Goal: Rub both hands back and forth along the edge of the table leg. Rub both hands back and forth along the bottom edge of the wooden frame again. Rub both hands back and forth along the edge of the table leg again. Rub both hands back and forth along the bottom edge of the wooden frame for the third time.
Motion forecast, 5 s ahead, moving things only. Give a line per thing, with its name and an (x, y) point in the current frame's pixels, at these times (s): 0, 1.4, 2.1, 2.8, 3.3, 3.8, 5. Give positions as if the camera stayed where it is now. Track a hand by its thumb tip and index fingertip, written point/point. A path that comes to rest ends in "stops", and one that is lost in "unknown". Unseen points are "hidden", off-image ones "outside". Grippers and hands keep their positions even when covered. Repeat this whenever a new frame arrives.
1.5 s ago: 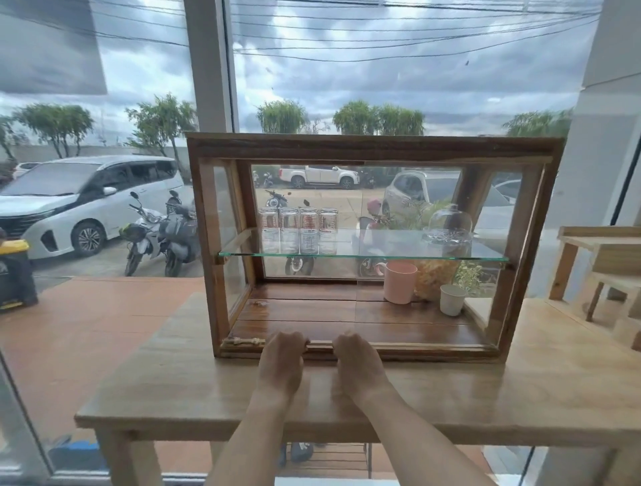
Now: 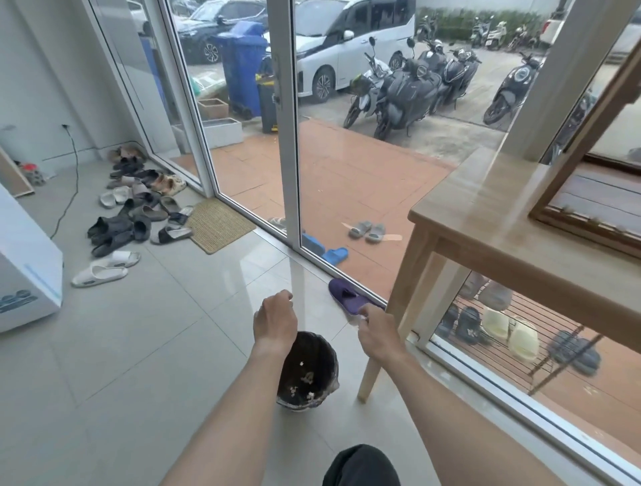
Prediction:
left hand: (281, 303)/(287, 296) outside/(632, 212) (613, 225)/(615, 232) (328, 242)/(333, 241) (299, 271)/(305, 266) (421, 206)/(426, 205) (558, 203)/(571, 210)
right hand: (365, 321)/(358, 313) outside outside (366, 262)/(356, 263) (364, 301)/(356, 290) (504, 229)/(487, 219) (626, 222)/(602, 221)

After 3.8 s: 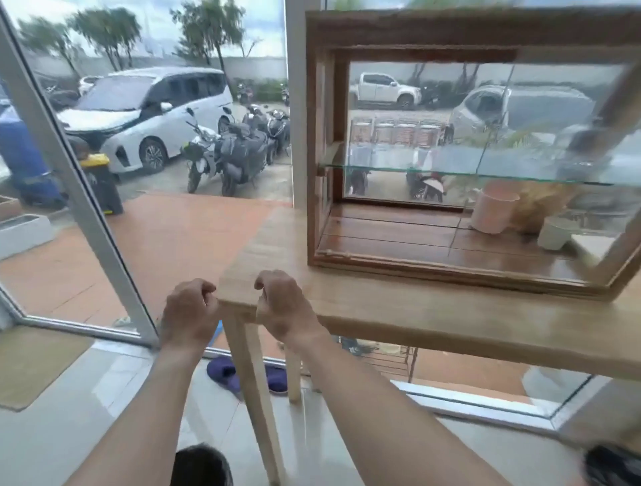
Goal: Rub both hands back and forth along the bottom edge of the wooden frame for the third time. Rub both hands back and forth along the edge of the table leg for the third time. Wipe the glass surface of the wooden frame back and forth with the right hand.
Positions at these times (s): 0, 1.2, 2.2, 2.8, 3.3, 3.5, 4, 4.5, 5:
sliding glass door panel: (556, 170) (556, 170) (556, 170) (556, 170) (556, 170) (556, 170) (556, 170) (555, 178) (485, 173)
left hand: (206, 297)/(213, 292) (313, 256)/(324, 258) (91, 414)/(103, 405) (91, 403)/(101, 403) (212, 313)/(219, 319) (300, 299)/(303, 304) (368, 299)/(360, 274) stops
right hand: (273, 297)/(260, 291) (357, 256)/(346, 259) (167, 402)/(153, 402) (185, 375)/(178, 366) (308, 290)/(296, 295) (407, 276)/(401, 286) outside (619, 201)/outside (529, 193)/(594, 139)

